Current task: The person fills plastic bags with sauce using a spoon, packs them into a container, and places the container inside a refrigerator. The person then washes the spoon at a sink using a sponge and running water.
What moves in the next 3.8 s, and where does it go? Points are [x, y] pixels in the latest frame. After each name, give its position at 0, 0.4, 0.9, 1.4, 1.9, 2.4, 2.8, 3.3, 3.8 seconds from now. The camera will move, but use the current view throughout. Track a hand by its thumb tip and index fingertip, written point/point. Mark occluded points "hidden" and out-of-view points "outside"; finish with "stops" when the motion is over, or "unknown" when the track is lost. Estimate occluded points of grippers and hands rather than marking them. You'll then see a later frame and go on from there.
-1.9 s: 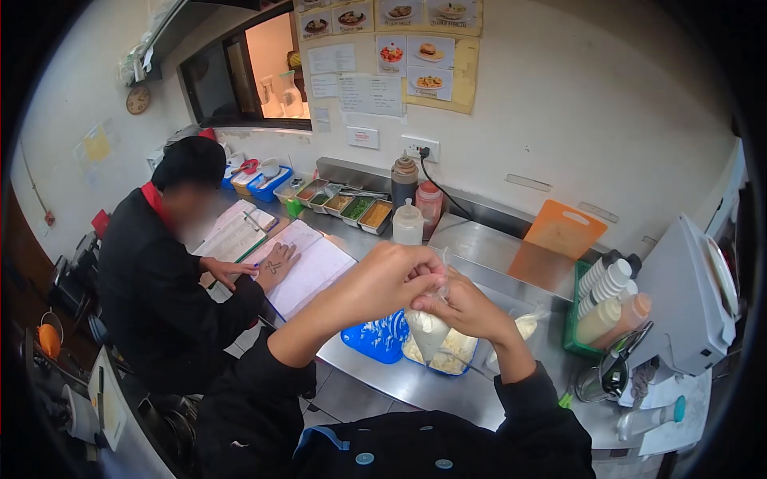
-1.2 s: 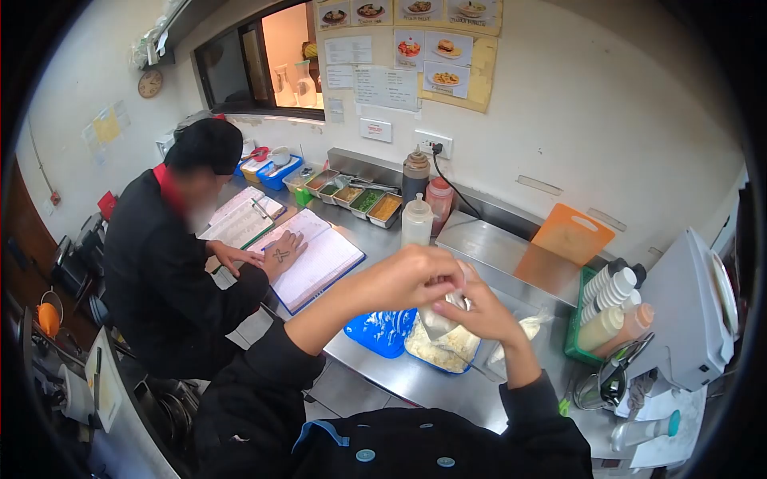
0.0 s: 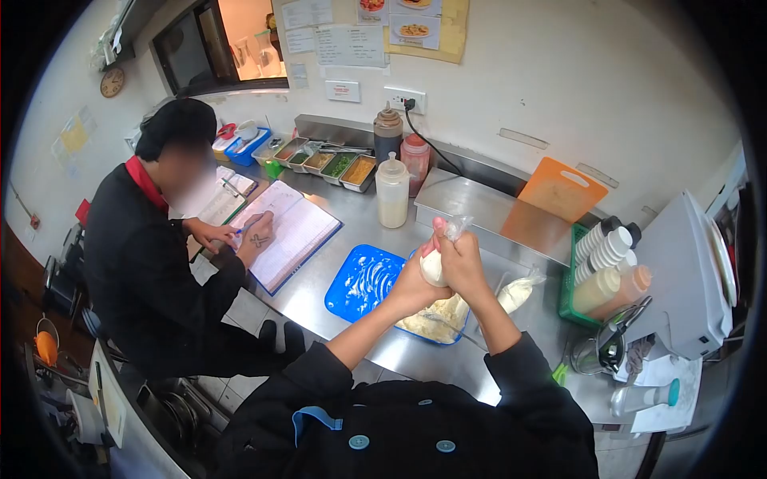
plastic piping bag of white sauce: [434, 267] [431, 258] [433, 256] [430, 266] [439, 257] [448, 254] [508, 276] [531, 304] [522, 306]
left hand: [458, 291]/[449, 245] [455, 280]/[444, 242] [457, 277]/[442, 238] [451, 282]/[434, 242] [437, 286]/[440, 236] [459, 292]/[459, 253] [488, 298]/[506, 270] [530, 283]/[529, 268] [507, 273]/[509, 255]
right hand: [436, 223]/[432, 247] [440, 224]/[427, 250] [437, 233]/[424, 231] [441, 262]/[416, 250] [438, 246]/[421, 245] [466, 211]/[442, 230] [525, 245]/[504, 252] [550, 281]/[549, 294] [536, 283]/[550, 285]

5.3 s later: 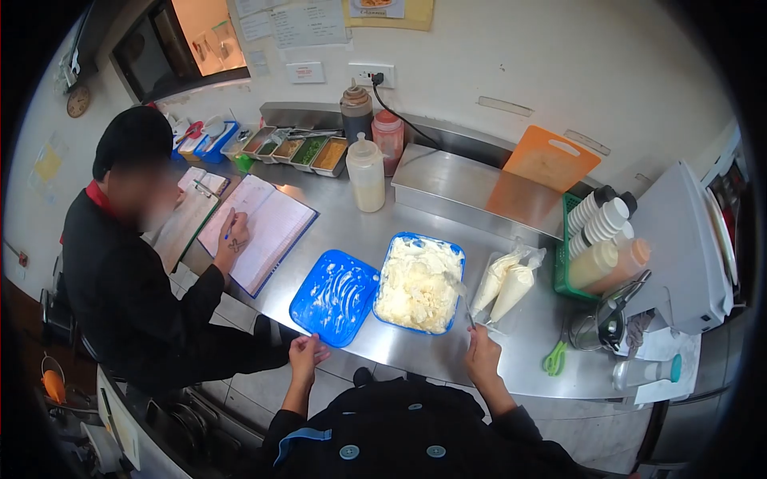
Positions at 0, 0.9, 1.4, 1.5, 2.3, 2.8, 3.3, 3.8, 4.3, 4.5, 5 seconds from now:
plastic piping bag of white sauce: [514, 286] [514, 286] [514, 286] [514, 286] [514, 286] [514, 286] [514, 286] [423, 286] [399, 308] [395, 312] [482, 372]
plastic piping bag of white sauce: [493, 281] [493, 281] [493, 281] [493, 281] [493, 281] [493, 281] [493, 281] [401, 284] [373, 312] [370, 315] [457, 385]
clear plastic tray: [499, 298] [499, 298] [499, 298] [499, 298] [499, 298] [499, 298] [499, 298] [416, 308] [389, 329] [386, 336] [483, 412]
blue plastic sauce container: [419, 284] [419, 284] [419, 284] [419, 284] [419, 284] [419, 284] [419, 284] [412, 305] [388, 332] [386, 338] [470, 401]
blue and white container lid: [336, 298] [406, 251] [421, 283] [421, 284] [425, 289] [423, 301] [433, 296] [414, 300] [396, 331] [393, 339] [482, 404]
metal spoon: [464, 304] [484, 300] [500, 298] [495, 285] [489, 224] [543, 306] [560, 304] [478, 300] [517, 371] [537, 401] outside
left hand: [316, 335]/[310, 337] [393, 310]/[397, 300] [407, 332]/[407, 325] [408, 326]/[407, 320] [429, 276]/[419, 242] [459, 255]/[452, 256] [491, 287]/[485, 284] [386, 326]/[378, 320] [361, 371]/[360, 355] [357, 374]/[365, 345] [453, 444]/[465, 411]
right hand: [469, 334]/[469, 328] [484, 326]/[475, 335] [494, 326]/[482, 332] [489, 313]/[475, 317] [482, 246]/[474, 247] [529, 320]/[526, 323] [531, 310]/[532, 313] [457, 321]/[460, 319] [502, 388]/[502, 382] [534, 433]/[542, 428] outside

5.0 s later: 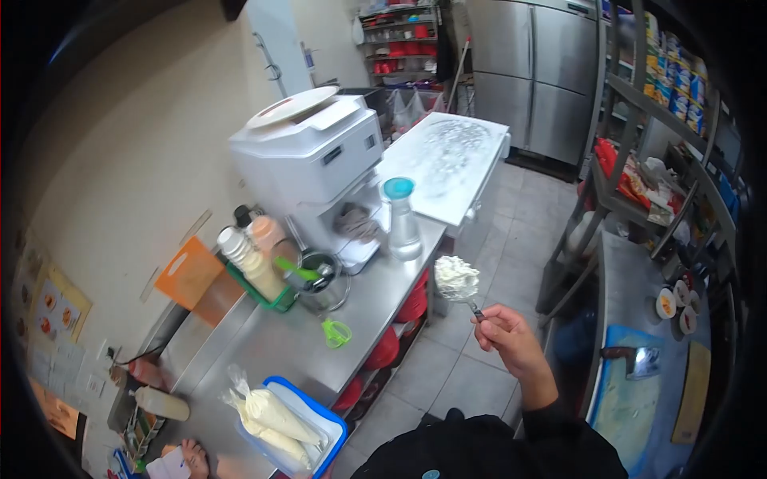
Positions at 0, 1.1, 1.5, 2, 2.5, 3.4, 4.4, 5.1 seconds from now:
plastic piping bag of white sauce: [277, 414] [511, 142] [518, 107] [526, 91] [516, 79] [502, 78] [555, 66] [561, 67]
plastic piping bag of white sauce: [272, 437] [502, 138] [513, 105] [521, 90] [512, 78] [496, 77] [549, 65] [557, 66]
clear plastic tray: [286, 433] [506, 156] [516, 117] [524, 98] [515, 85] [500, 83] [552, 69] [559, 70]
blue plastic sauce container: [298, 432] [523, 158] [527, 120] [531, 101] [522, 88] [506, 86] [554, 73] [559, 73]
blue and white container lid: [301, 426] [528, 152] [531, 115] [534, 97] [523, 85] [508, 83] [555, 71] [560, 71]
metal spoon: [469, 299] hidden hidden [587, 94] [555, 84] [531, 67] hidden hidden
stainless steel refrigerator door: [566, 48] [566, 48] [566, 48] [566, 48] [566, 48] [566, 53] [610, 73] [611, 75]
left hand: [307, 464]/[304, 439] [510, 152]/[510, 161] [522, 114]/[521, 121] [525, 97]/[524, 101] [521, 87]/[514, 88] [495, 82]/[496, 86] [547, 70]/[551, 73] [552, 68]/[552, 71]
right hand: [480, 326]/[472, 324] [585, 95]/[584, 96] [578, 78]/[577, 74] [585, 98]/[585, 100] [561, 85]/[561, 85] [534, 65]/[535, 65] [604, 89]/[607, 93] [604, 89]/[604, 91]

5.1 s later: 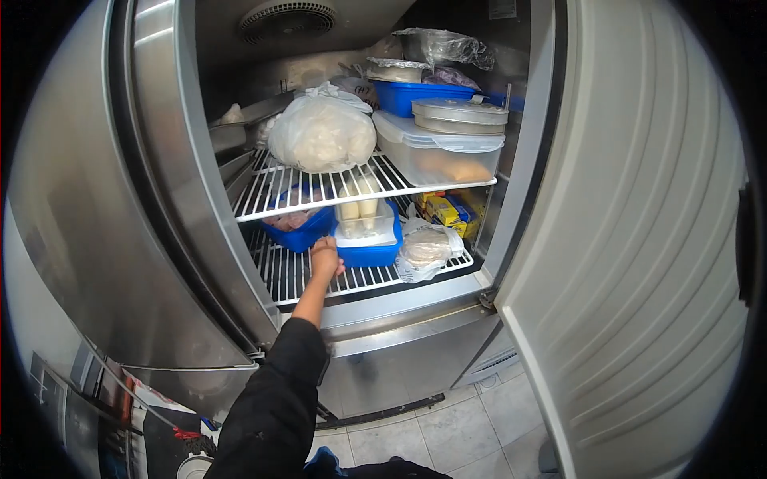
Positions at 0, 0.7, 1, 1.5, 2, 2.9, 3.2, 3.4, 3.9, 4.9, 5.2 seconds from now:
metal spoon: hidden outside [186, 432] outside hidden hidden hidden hidden hidden hidden hidden
stainless steel refrigerator door: [641, 245] [470, 354] [161, 310] hidden hidden hidden hidden hidden hidden hidden hidden
left hand: [330, 236]/[335, 243] outside outside outside outside unknown
right hand: [658, 441]/[654, 438] outside [201, 464]/[202, 462] outside unknown

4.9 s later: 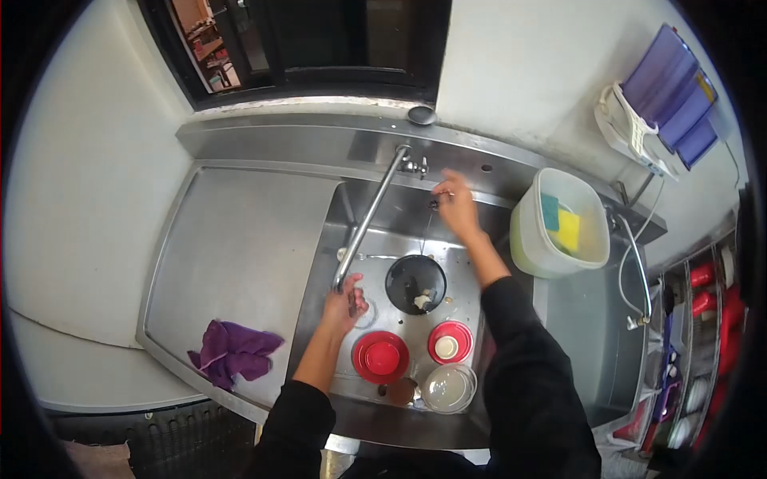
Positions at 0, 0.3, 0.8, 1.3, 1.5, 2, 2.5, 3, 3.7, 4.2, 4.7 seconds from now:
metal spoon: [346, 273] [349, 296] [347, 304] [348, 311] [344, 318] [343, 316] [344, 317] [349, 324] [351, 307] [339, 320] [348, 300]
yellow and green sponge: [552, 213] [552, 213] [558, 210] [555, 203] [558, 181] [343, 293] [357, 285] [353, 307] [500, 200] [563, 231] [563, 231]
left hand: [351, 277]/[358, 276] [352, 298]/[360, 293] [349, 319]/[354, 310] [346, 327]/[353, 315] [345, 330]/[351, 318] [342, 326]/[350, 320] [341, 335]/[348, 331] [350, 332]/[359, 329] [342, 321]/[351, 315] [332, 339]/[341, 336] [345, 311]/[351, 320]
right hand: [453, 193]/[445, 188] [562, 227]/[563, 201] [536, 220]/[539, 193] [554, 206]/[567, 184] [545, 189]/[560, 173] [350, 303]/[339, 296] [359, 292]/[351, 279] [363, 306]/[354, 301] [496, 227]/[498, 214] [338, 310]/[341, 294] [353, 282]/[349, 278]

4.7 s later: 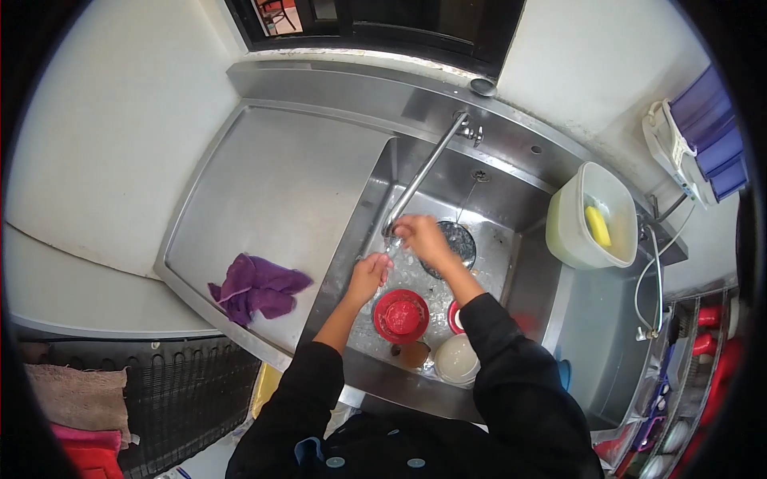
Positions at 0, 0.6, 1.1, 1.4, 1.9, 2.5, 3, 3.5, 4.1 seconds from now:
metal spoon: [388, 248] [392, 254] [361, 274] [342, 338] [252, 477] hidden hidden outside outside
left hand: [383, 259]/[387, 269] [392, 240]/[394, 238] [353, 274]/[357, 260] [325, 331]/[331, 321] outside outside outside outside outside
right hand: [398, 230]/[395, 226] [465, 161]/[471, 146] [474, 129]/[478, 136] [480, 148]/[474, 152] [269, 472]/[266, 467] outside outside outside unknown

